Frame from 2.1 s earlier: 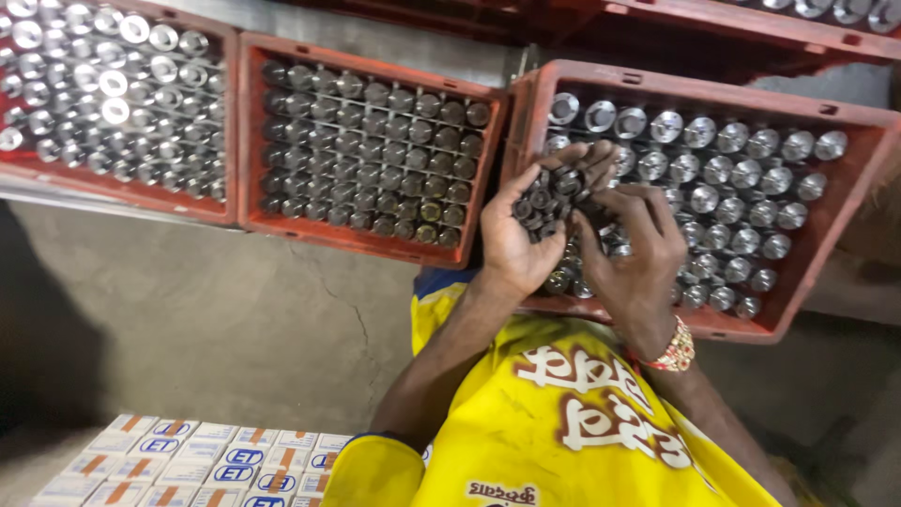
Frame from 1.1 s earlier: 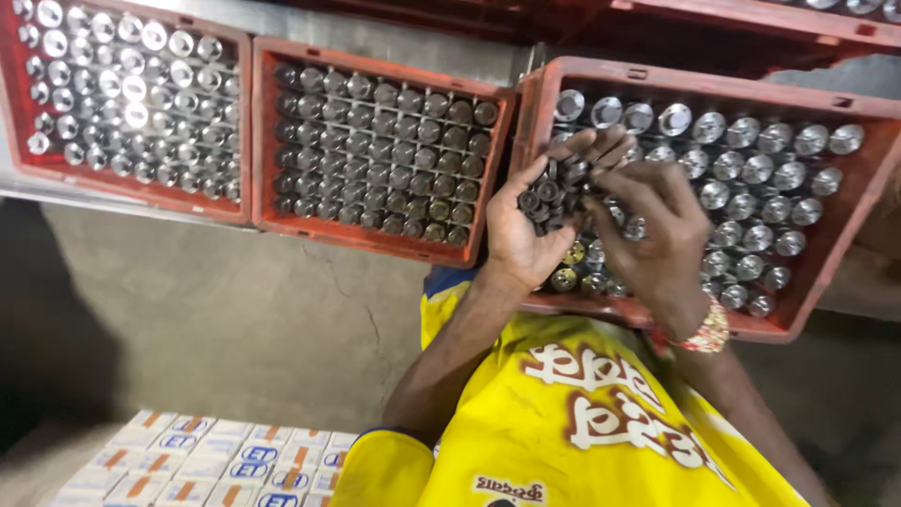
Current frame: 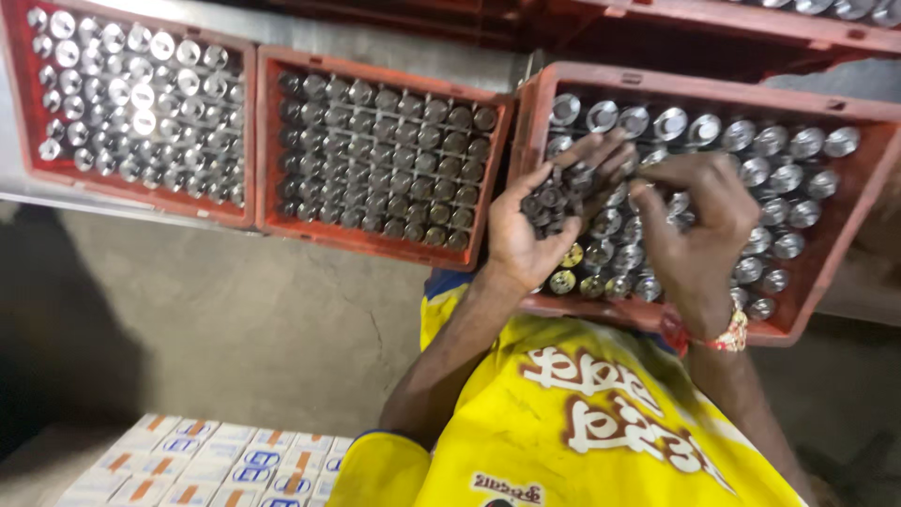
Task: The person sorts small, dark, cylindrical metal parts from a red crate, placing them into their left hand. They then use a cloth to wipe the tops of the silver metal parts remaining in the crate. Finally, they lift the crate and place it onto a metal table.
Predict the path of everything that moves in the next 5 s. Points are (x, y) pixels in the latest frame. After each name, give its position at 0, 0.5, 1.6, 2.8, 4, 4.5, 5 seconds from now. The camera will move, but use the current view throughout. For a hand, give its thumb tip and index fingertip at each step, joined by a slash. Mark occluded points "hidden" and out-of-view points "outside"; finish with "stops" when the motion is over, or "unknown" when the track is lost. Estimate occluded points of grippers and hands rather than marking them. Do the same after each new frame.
handful of small dark cylindrical parts: (558, 197) (563, 208) (569, 203) (575, 213) (575, 212) (594, 222) (598, 219)
left hand: (547, 165)/(599, 143) (560, 170)/(609, 156) (563, 169)/(609, 156) (564, 179)/(615, 162) (562, 181)/(619, 157) (589, 188)/(643, 172) (594, 191)/(642, 180)
right hand: (636, 171)/(649, 173) (596, 205)/(605, 188) (720, 153)/(735, 125) (605, 240)/(617, 228) (648, 205)/(660, 190) (686, 219)/(698, 216) (790, 165)/(799, 166)

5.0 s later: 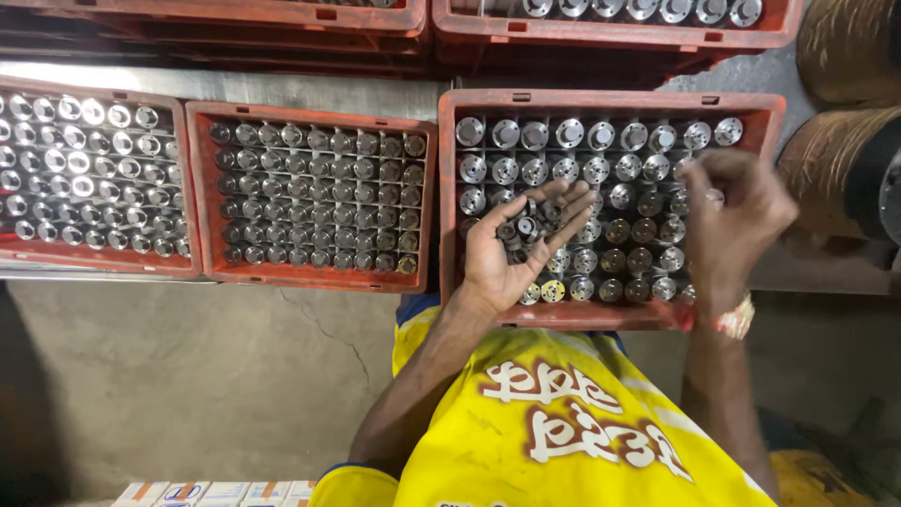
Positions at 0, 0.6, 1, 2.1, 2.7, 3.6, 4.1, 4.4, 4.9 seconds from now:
handful of small dark cylindrical parts: (529, 228) (511, 216) (494, 213) (495, 197) (518, 203) (487, 209) (488, 229) (481, 239) (477, 247)
left hand: (521, 202)/(563, 186) (501, 191)/(537, 176) (474, 192)/(506, 175) (459, 155)/(470, 111) (488, 168)/(528, 159) (464, 184)/(496, 171) (464, 204)/(506, 169) (455, 215)/(498, 183) (452, 226)/(491, 198)
right hand: (694, 156)/(701, 157) (692, 117)/(695, 142) (665, 215)/(671, 199) (527, 196)/(532, 173) (520, 256)/(529, 246) (722, 158)/(724, 140) (538, 222)/(540, 209) (515, 216)/(515, 202) (514, 193)/(523, 179)

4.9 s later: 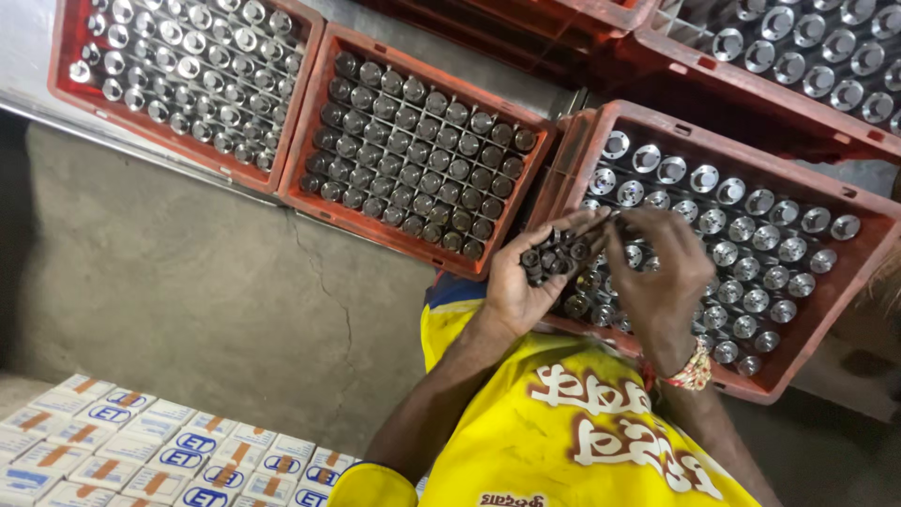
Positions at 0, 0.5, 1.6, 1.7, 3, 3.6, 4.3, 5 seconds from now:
handful of small dark cylindrical parts: (559, 255) (526, 236) (539, 237) (541, 233) (552, 238) (563, 252) (569, 250) (549, 240)
left hand: (543, 227)/(588, 213) (509, 208)/(548, 189) (528, 207)/(569, 193) (529, 204)/(571, 187) (544, 206)/(593, 191) (559, 223)/(606, 211) (570, 218)/(616, 218) (547, 211)/(582, 209)
right hand: (616, 216)/(631, 206) (603, 209)/(601, 195) (622, 192)/(632, 191) (626, 211)/(633, 197) (629, 210)/(634, 207) (595, 245)/(607, 232) (710, 182)/(706, 189) (640, 243)/(657, 215)

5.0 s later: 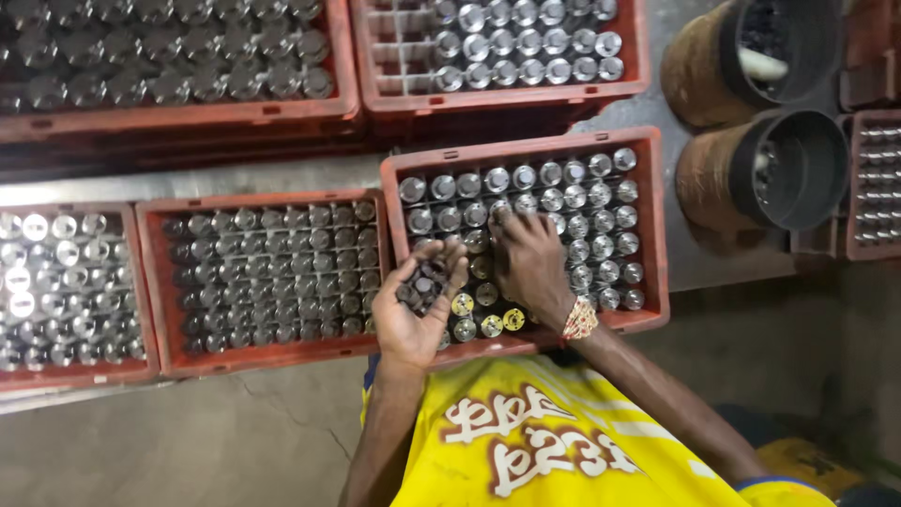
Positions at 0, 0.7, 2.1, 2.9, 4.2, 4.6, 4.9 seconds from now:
handful of small dark cylindrical parts: (424, 284) (449, 265) (441, 263) (440, 272) (449, 269) (446, 265) (457, 275)
left hand: (408, 262)/(436, 245) (429, 238)/(465, 227) (416, 241)/(444, 230) (414, 250)/(445, 226) (429, 246)/(460, 227) (430, 242)/(462, 216) (440, 250)/(476, 224)
right hand: (497, 247)/(494, 220) (460, 303)/(462, 286) (491, 259)/(499, 250) (481, 256)/(477, 243) (553, 197)/(560, 194) (542, 227)/(542, 217) (478, 290)/(479, 275)

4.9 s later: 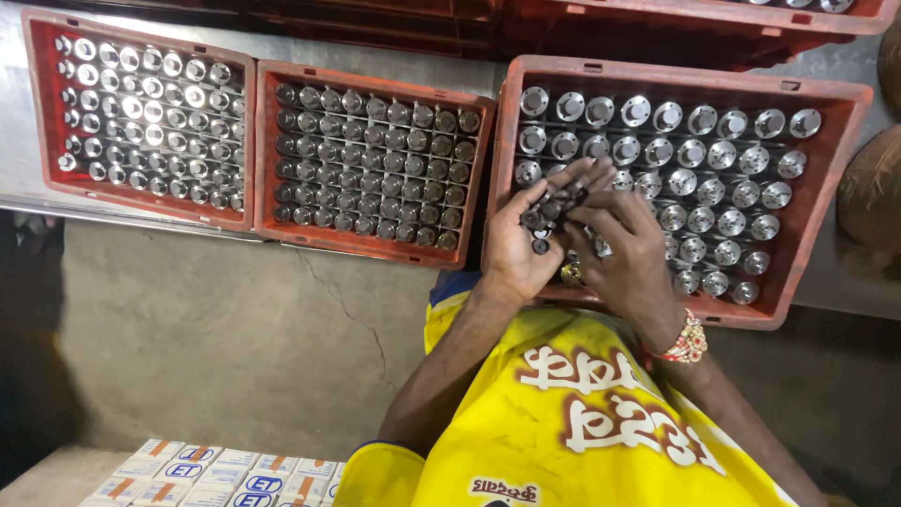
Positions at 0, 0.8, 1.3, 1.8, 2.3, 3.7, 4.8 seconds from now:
handful of small dark cylindrical parts: (550, 211) (539, 206) (550, 207) (556, 222) (557, 211) (557, 210) (477, 254)
left hand: (540, 180)/(589, 161) (530, 178)/(572, 163) (545, 177)/(591, 159) (560, 186)/(607, 175) (553, 177)/(595, 170) (557, 182)/(604, 168) (463, 225)/(500, 200)
right hand: (569, 233)/(575, 216) (733, 148)/(740, 147) (690, 175)/(697, 171) (691, 192)/(700, 180) (738, 186)/(759, 170) (760, 214)/(762, 177) (563, 153)/(564, 150)

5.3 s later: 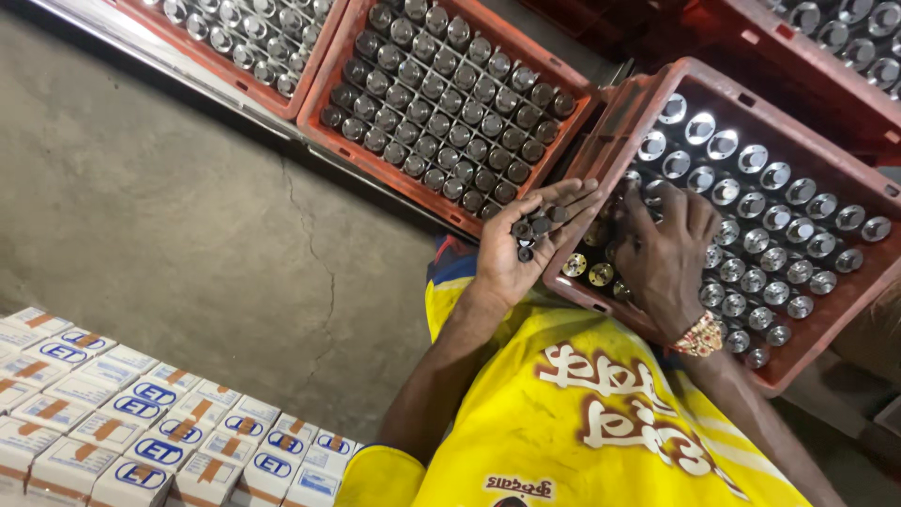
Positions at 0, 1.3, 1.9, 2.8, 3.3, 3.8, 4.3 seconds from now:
handful of small dark cylindrical parts: (535, 230) (541, 224) (570, 225) (630, 255) (657, 260) (701, 274) (646, 239)
left hand: (533, 195)/(577, 182) (550, 186)/(595, 174) (571, 190)/(612, 189) (657, 230)/(694, 226) (679, 249)/(695, 238) (713, 258)/(734, 250) (641, 203)/(683, 199)
right hand: (642, 212)/(636, 190) (649, 184)/(648, 187) (599, 228)/(619, 214) (684, 258)/(715, 251) (703, 271)/(730, 262) outside outside

